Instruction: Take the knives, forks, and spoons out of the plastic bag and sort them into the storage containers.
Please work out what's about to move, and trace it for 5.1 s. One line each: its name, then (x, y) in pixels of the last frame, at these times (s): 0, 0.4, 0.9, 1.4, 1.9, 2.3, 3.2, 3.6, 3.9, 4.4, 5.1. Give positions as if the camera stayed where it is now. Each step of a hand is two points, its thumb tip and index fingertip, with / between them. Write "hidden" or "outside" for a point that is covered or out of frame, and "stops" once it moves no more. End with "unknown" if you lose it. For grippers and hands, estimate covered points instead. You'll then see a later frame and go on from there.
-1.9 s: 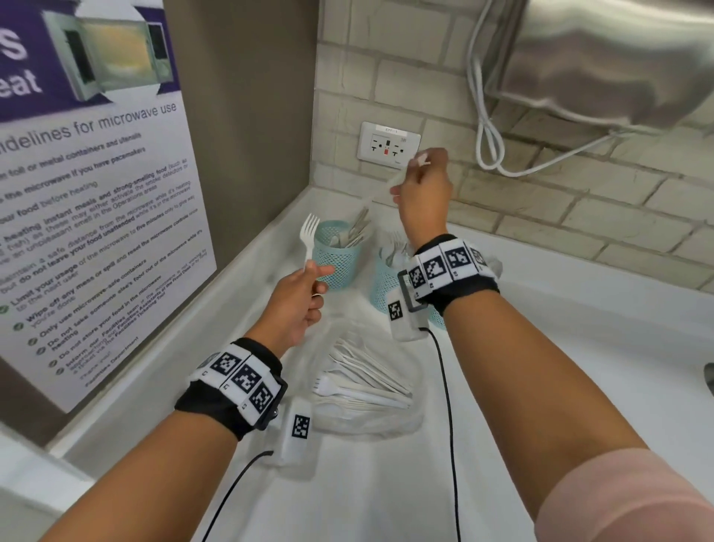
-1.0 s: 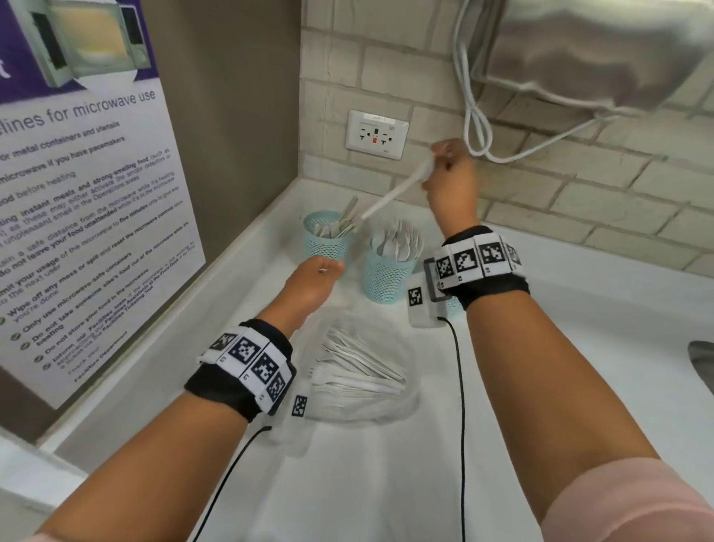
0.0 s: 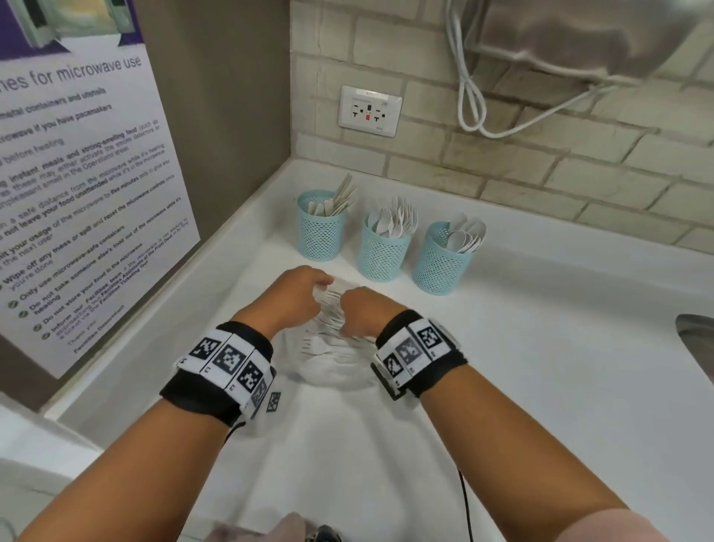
clear plastic cutlery bag: (332, 344) (338, 333) (340, 337) (340, 340) (344, 331) stops
bunch of white plastic knives: hidden hidden hidden (342, 330) (383, 280) (375, 272) (374, 268) (388, 264) (359, 273) (377, 265) (429, 231)
pair of white plastic forks: hidden hidden hidden hidden (362, 262) (355, 246) (336, 248) (318, 227) (296, 212) (273, 211) (343, 246)
white plastic spoon: hidden hidden hidden hidden (381, 248) (380, 232) (359, 242) (337, 210) (308, 188) (290, 213) (351, 243)
left hand: (310, 301)/(330, 275) (307, 296)/(331, 270) (311, 289)/(332, 267) (312, 289)/(332, 268) (325, 282)/(334, 255) (370, 263)/(382, 279) (352, 269)/(362, 269) (337, 236)/(347, 232) (322, 214)/(332, 207) (303, 231)/(303, 214) (341, 252)/(357, 254)
right hand: (344, 330)/(352, 320) (335, 335)/(350, 313) (340, 326)/(345, 323) (338, 348)/(357, 339) (367, 268)/(362, 269) (365, 234)/(354, 226) (378, 238)/(373, 245) (358, 240)/(360, 246) (320, 280)/(320, 289) (361, 267)/(364, 275) (393, 221)/(392, 216)

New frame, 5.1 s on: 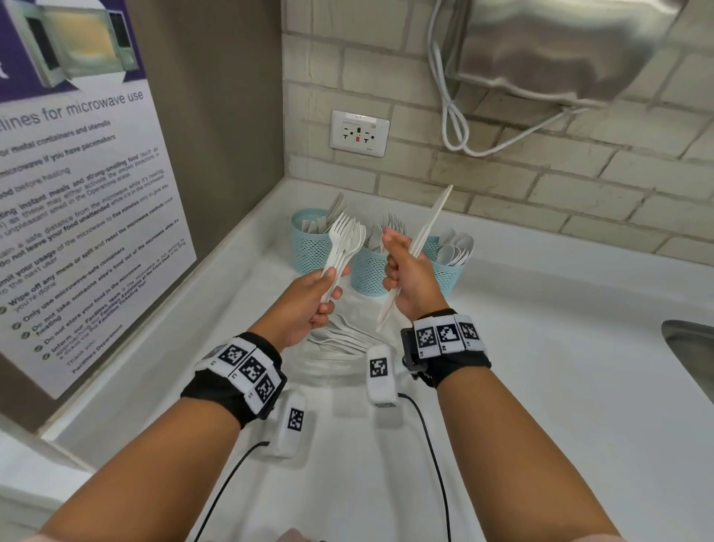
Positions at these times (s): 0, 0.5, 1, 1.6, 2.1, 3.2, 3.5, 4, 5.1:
bunch of white plastic knives: (418, 246) (409, 239) (417, 240) (371, 242) (344, 231) (348, 223) (370, 183) (325, 204) (325, 214)
pair of white plastic forks: (336, 263) (341, 263) (317, 263) (300, 279) (292, 262) (292, 249) (278, 242) (273, 237) (337, 270)
white plastic spoon: (344, 259) (355, 266) (318, 257) (297, 275) (290, 258) (292, 247) (277, 238) (274, 234) (335, 259)
left hand: (334, 268)/(350, 270) (345, 280)/(351, 286) (332, 269)/(334, 279) (305, 263)/(330, 271) (304, 258)/(323, 257) (306, 244)/(319, 244) (294, 239)/(302, 240) (273, 235)/(293, 240) (337, 261)/(355, 263)
right hand: (384, 237)/(383, 232) (371, 238)/(378, 236) (402, 226)/(396, 230) (377, 212)/(366, 222) (324, 225)/(319, 242) (326, 213)/(336, 215) (357, 169)/(360, 179) (313, 191)/(318, 199) (350, 249)/(351, 247)

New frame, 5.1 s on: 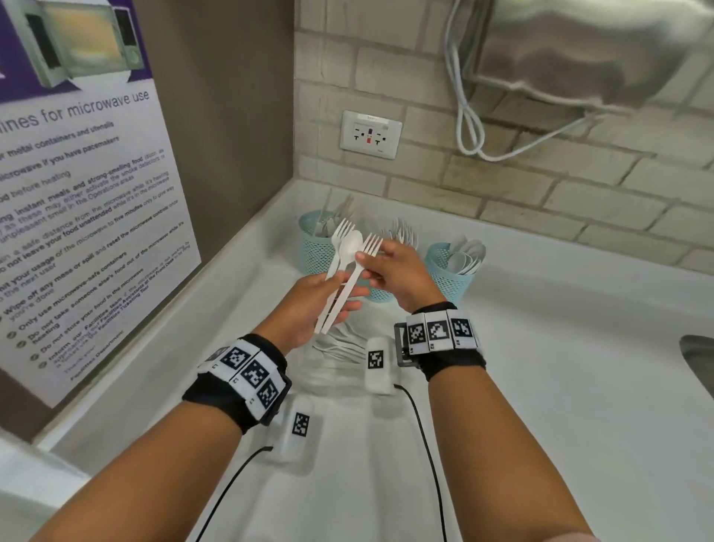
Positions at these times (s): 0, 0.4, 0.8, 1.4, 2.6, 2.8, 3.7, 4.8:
pair of white plastic forks: (344, 277) (361, 284) (376, 285) (416, 243) hidden hidden hidden hidden
white plastic spoon: (343, 266) (356, 280) (367, 290) (358, 285) (393, 256) (475, 230) hidden hidden
left hand: (344, 268)/(363, 271) (356, 283)/(369, 285) (364, 289)/(377, 300) (350, 287)/(364, 297) (349, 268)/(345, 266) (336, 305)/(331, 299) (302, 306)/(324, 291) (329, 275)/(340, 270)
right hand: (357, 255)/(359, 253) (394, 253)/(395, 242) (398, 259)/(392, 250) (451, 222)/(446, 220) (429, 222)/(422, 222) (520, 199)/(514, 196) (341, 351)/(345, 344) (361, 280)/(357, 279)

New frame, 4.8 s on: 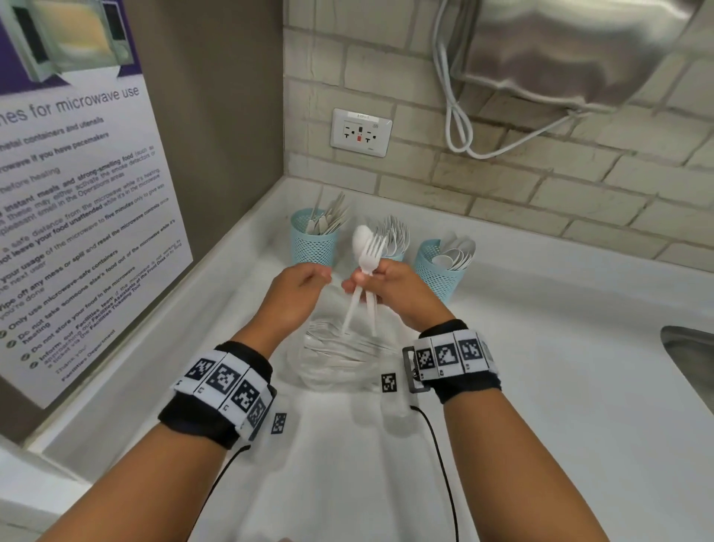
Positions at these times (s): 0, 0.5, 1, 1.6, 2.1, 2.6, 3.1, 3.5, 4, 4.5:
white plastic fork: (361, 279) (360, 281) (366, 275) (416, 219) hidden hidden hidden hidden hidden hidden
pair of white plastic spoons: (366, 266) (358, 266) (351, 262) (333, 247) (334, 250) (356, 250) (376, 260) (477, 222) (433, 229) hidden
left hand: (322, 272)/(334, 267) (353, 275)/(366, 288) (343, 271)/(353, 281) (327, 263)/(336, 266) (316, 261)/(333, 267) (342, 267)/(348, 282) (358, 279)/(363, 263) (333, 326)/(332, 315) (297, 302)/(314, 293) (301, 305)/(318, 287)
right hand: (354, 276)/(350, 276) (355, 266)/(346, 260) (360, 264)/(383, 242) (442, 206)/(455, 183) (383, 248)/(366, 230) (368, 222)/(368, 212) (376, 240)/(383, 232) (507, 211)/(508, 182) (429, 228)/(412, 225) (347, 337)/(349, 333)

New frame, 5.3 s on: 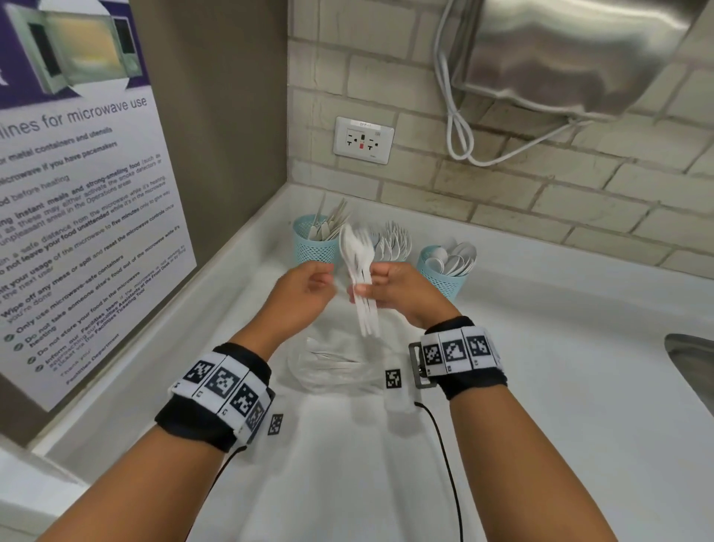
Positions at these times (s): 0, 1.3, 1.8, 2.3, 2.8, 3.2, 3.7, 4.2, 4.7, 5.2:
bunch of white plastic forks: (365, 279) (365, 276) (366, 281) (365, 278) (401, 217) hidden hidden hidden hidden hidden
pair of white plastic spoons: (357, 274) (352, 266) (354, 267) (349, 259) (324, 246) (328, 245) (341, 251) (354, 261) (428, 234) (443, 252)
left hand: (333, 284)/(335, 265) (345, 273)/(362, 281) (346, 279)/(359, 282) (337, 277)/(349, 286) (315, 265)/(331, 274) (312, 259)/(333, 269) (326, 269)/(339, 274) (334, 274)/(355, 278) (336, 268)/(340, 273) (311, 321)/(324, 309)
right hand: (356, 290)/(350, 278) (361, 259)/(365, 251) (368, 266)/(364, 255) (372, 263)/(375, 262) (428, 200)/(422, 177) (386, 237)/(380, 225) (358, 212)/(371, 200) (370, 241)/(373, 233) (476, 204)/(465, 206) (453, 235)/(453, 238)

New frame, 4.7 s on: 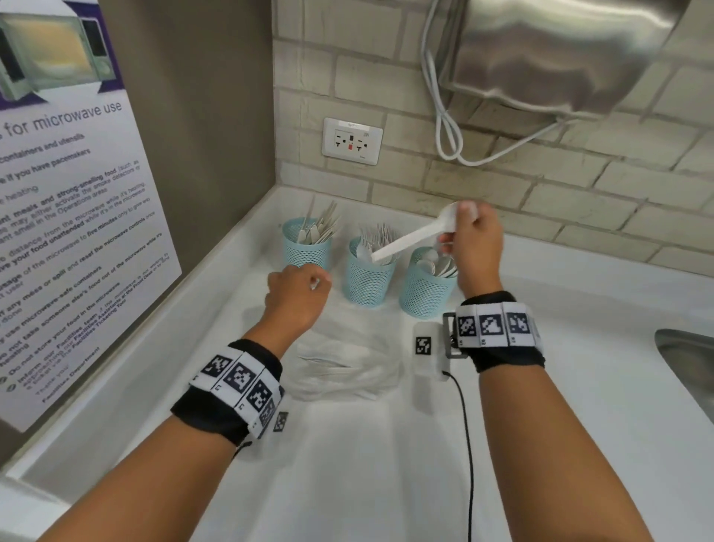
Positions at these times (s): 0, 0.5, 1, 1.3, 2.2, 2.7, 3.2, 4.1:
clear plastic cutlery bag: (338, 360) (335, 351) (320, 366) (307, 363) (315, 369) (322, 366) (328, 367) (328, 367)
pair of white plastic spoons: (418, 236) (434, 253) hidden hidden hidden hidden hidden hidden
pair of white plastic knives: hidden hidden hidden hidden (319, 343) (349, 278) (340, 282) (345, 285)
left hand: (326, 272)/(330, 277) (301, 327)/(315, 314) (295, 345)/(314, 299) (284, 345)/(311, 301) (283, 334)/(314, 297) (336, 312)/(333, 286) (336, 287)/(356, 293) (338, 294)/(351, 296)
right hand: (466, 205)/(455, 207) (444, 236)/(444, 239) (333, 337)/(320, 339) (332, 375)/(330, 351) (332, 359)/(343, 355) (347, 282)/(339, 273) (336, 275)/(332, 271) (376, 222)/(368, 229)

